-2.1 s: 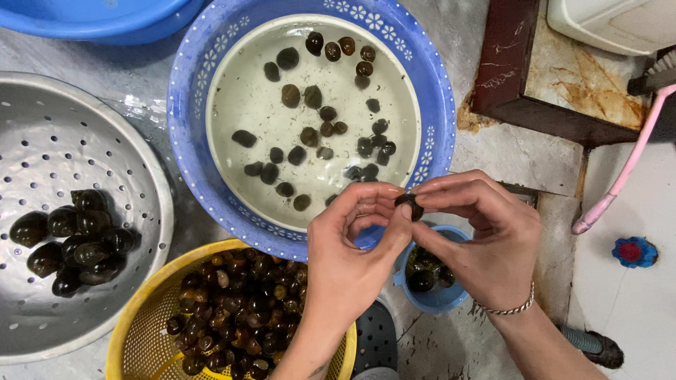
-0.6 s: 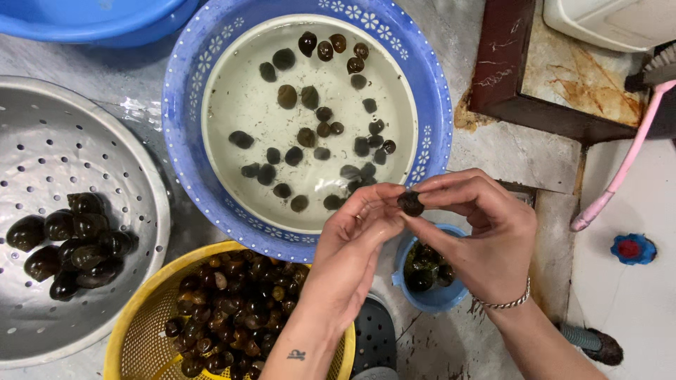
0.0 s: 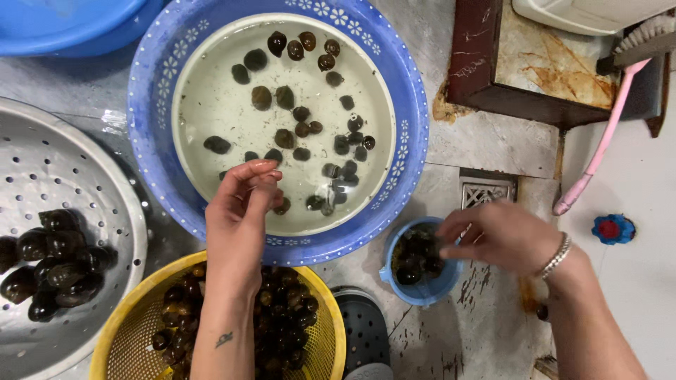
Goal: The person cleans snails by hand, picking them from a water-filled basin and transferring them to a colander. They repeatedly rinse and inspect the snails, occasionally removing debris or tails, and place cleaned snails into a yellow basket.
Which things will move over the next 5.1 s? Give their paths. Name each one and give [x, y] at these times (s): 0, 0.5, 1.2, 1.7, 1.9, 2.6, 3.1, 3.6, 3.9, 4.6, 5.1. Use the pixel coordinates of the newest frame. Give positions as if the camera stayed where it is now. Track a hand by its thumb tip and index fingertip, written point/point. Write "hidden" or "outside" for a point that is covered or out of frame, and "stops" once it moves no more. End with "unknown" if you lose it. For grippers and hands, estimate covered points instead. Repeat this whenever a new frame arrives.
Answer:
glossy dark olive snail: [369, 141] [369, 141] [367, 168] [370, 181] [370, 187] [365, 201] [443, 255] hidden hidden hidden hidden
thin metal pin: hidden hidden hidden hidden hidden hidden hidden hidden [234, 180] [228, 176] [197, 190]
left hand: [269, 180]/[274, 169] [261, 183]/[263, 170] [327, 194]/[323, 171] [347, 196]/[349, 180] [351, 198]/[353, 183] [353, 208]/[354, 194] [289, 188]/[292, 182] [242, 176]/[251, 169] [238, 179]/[245, 168] [231, 179]/[240, 170] [223, 178]/[235, 174]
right hand: [444, 263]/[439, 246] [375, 156]/[374, 131] [367, 199]/[370, 157] [368, 206]/[379, 166] [369, 213]/[377, 168] [365, 223]/[369, 185] [445, 265]/[432, 244] [421, 172]/[422, 169] [386, 166]/[388, 159] [379, 150]/[381, 144] [299, 102]/[281, 97]

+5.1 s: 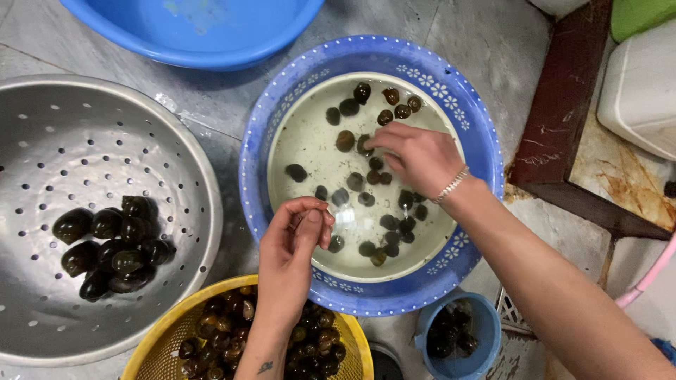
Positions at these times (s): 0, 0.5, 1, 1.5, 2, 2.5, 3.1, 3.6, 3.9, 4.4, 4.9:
oval olive snail: [364, 145] [370, 146] [392, 147] [400, 164] [317, 375] hidden hidden hidden hidden hidden hidden
glossy brown snail: [402, 111] [402, 111] [402, 111] [402, 111] [402, 111] [402, 111] [402, 111] [404, 146] [416, 220] [437, 244] [434, 248]
thin metal pin: [293, 220] [263, 230] [266, 231] [269, 228] [290, 224] [294, 223] [287, 227] hidden hidden hidden hidden
left hand: [316, 214]/[326, 212] [238, 230]/[265, 225] [251, 227]/[274, 227] [249, 222]/[275, 216] [267, 217]/[289, 216] [272, 215]/[294, 217] [271, 218]/[294, 218] [306, 216]/[324, 212] [406, 238]/[400, 216] [440, 256]/[438, 233] [440, 260]/[437, 237]
right hand: [385, 154]/[370, 146] [393, 148]/[366, 144] [396, 158]/[392, 144] [409, 169]/[391, 156] outside [345, 330]/[338, 329] [403, 130]/[392, 96] [407, 150]/[403, 145] [430, 219]/[407, 220] [444, 261]/[437, 245] [442, 265]/[437, 250]

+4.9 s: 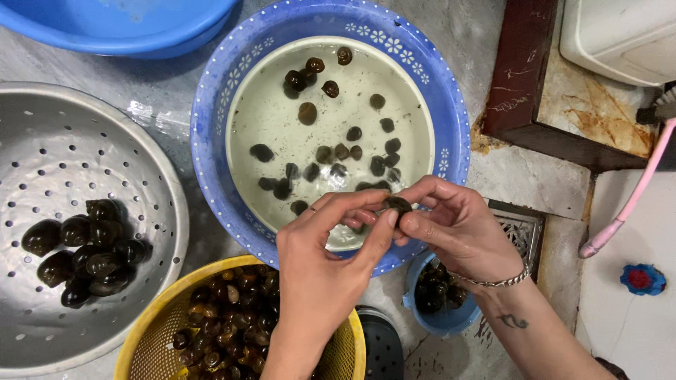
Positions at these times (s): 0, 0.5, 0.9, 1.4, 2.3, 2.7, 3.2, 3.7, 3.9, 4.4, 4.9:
glossy brown snail: [331, 89] [331, 89] [331, 89] [331, 89] [331, 89] [337, 90] [355, 156] [377, 196] [375, 199] [449, 283] hidden
thin metal pin: hidden hidden hidden hidden hidden [288, 192] [298, 195] hidden hidden hidden [258, 194]
left hand: [392, 216]/[387, 194] [385, 213]/[381, 195] [384, 214]/[382, 193] [381, 214]/[383, 190] [299, 188]/[308, 178] [300, 191]/[309, 184] [319, 183]/[318, 170] [363, 198]/[365, 183] [361, 202]/[364, 187] [303, 196]/[307, 177] [275, 189]/[280, 178]
right hand: [404, 223]/[400, 209] [398, 224]/[395, 208] [395, 221]/[390, 209] [399, 219]/[391, 206] [394, 150]/[400, 134] [341, 105]/[329, 89] [368, 170]/[354, 143] [386, 218]/[382, 182] [384, 224]/[382, 185] [454, 289]/[443, 271] [431, 162]/[429, 153]

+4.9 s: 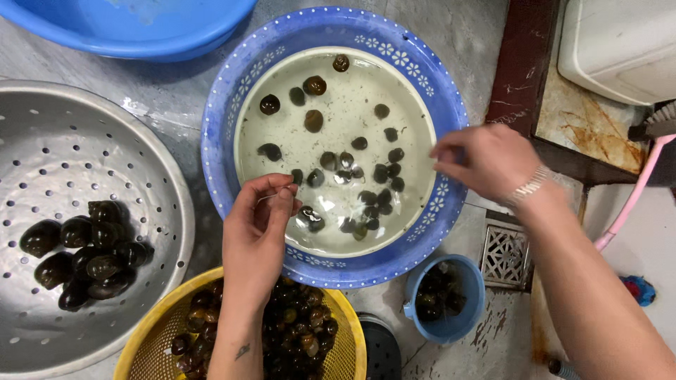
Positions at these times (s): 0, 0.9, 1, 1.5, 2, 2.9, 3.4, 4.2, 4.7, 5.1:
small dark snail: [394, 169] [395, 172] [396, 172] [378, 178] [354, 253] hidden hidden hidden hidden hidden
olive-brown snail: [359, 230] [359, 230] [359, 230] [359, 230] [359, 230] [359, 230] [361, 227] [368, 215] [374, 206] [366, 223]
thin metal pin: [268, 196] [268, 197] [267, 198] [269, 194] [264, 198] [253, 206] hidden hidden hidden hidden
left hand: [286, 192]/[290, 182] [286, 195]/[291, 183] [286, 195]/[291, 183] [287, 194]/[292, 182] [275, 187]/[285, 177] [276, 190]/[287, 181] [275, 189]/[287, 181] [295, 199]/[300, 185] [364, 226]/[357, 200] [357, 231]/[361, 208]
right hand: [435, 170]/[433, 161] [405, 174]/[400, 165] [407, 173]/[400, 165] [400, 190]/[391, 168] [382, 262]/[363, 240] [416, 209]/[413, 203] [359, 239]/[363, 219] [370, 233]/[365, 208] [380, 234]/[377, 193] [377, 243]/[377, 208]

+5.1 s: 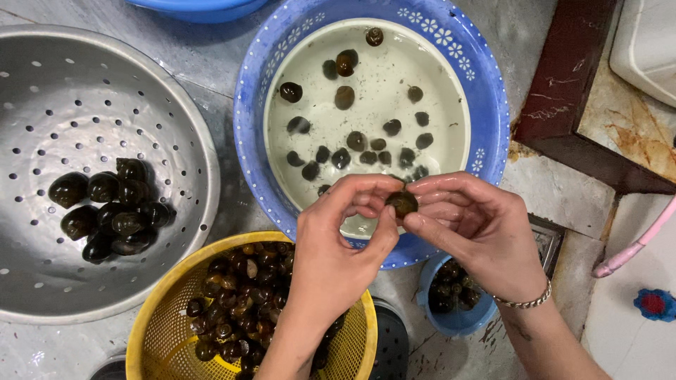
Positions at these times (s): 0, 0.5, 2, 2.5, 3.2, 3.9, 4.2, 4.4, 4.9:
olive-brown snail: [401, 204] [402, 207] [409, 202] [423, 201] hidden hidden hidden hidden hidden
small dark snail: hidden hidden hidden hidden hidden [336, 188] [338, 192] [348, 197] [305, 311]
left hand: [391, 211]/[399, 187] [390, 220]/[399, 196] [407, 209]/[406, 190] [409, 212]/[409, 181] [278, 165]/[279, 151] [257, 165]/[276, 160] stops
right hand: [408, 227]/[411, 190] [409, 225]/[410, 191] [415, 222]/[418, 191] [430, 218]/[430, 187] [450, 225]/[448, 226] [328, 204]/[330, 186] [344, 199]/[333, 180] [355, 202]/[347, 186] [315, 309]/[292, 304]

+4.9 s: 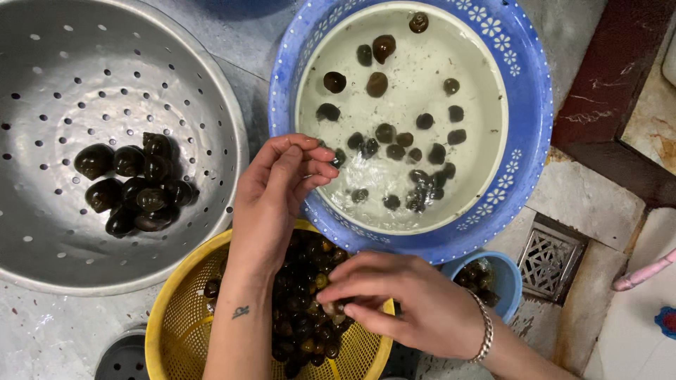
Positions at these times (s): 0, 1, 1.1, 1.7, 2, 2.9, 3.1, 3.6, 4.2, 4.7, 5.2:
glossy black snail: hidden hidden hidden hidden [365, 150] [329, 257] [317, 271] [293, 272] hidden hidden hidden
small dark olive snail: hidden hidden hidden hidden [439, 183] [410, 207] [406, 215] hidden hidden hidden hidden
dark oval snail: [328, 112] [328, 112] [328, 112] [328, 112] [328, 112] [328, 112] [328, 112] [328, 112] [325, 110] [348, 125] hidden
left hand: [296, 150]/[315, 147] [352, 143]/[363, 132] [354, 150]/[364, 131] [346, 151]/[354, 128] [364, 165]/[368, 145] [337, 275]/[339, 253] [322, 287]/[328, 267] [298, 289]/[305, 270] [298, 241]/[301, 251] [278, 221]/[294, 228] [291, 199]/[306, 192]
right hand: [347, 304]/[323, 297] [480, 146]/[480, 141] [486, 148]/[484, 141] [502, 161]/[501, 149] [447, 193]/[438, 182] [418, 219]/[401, 203] [416, 227]/[396, 208] [351, 310]/[327, 294] [327, 128]/[311, 105] [346, 136]/[343, 114] [325, 287]/[302, 290]

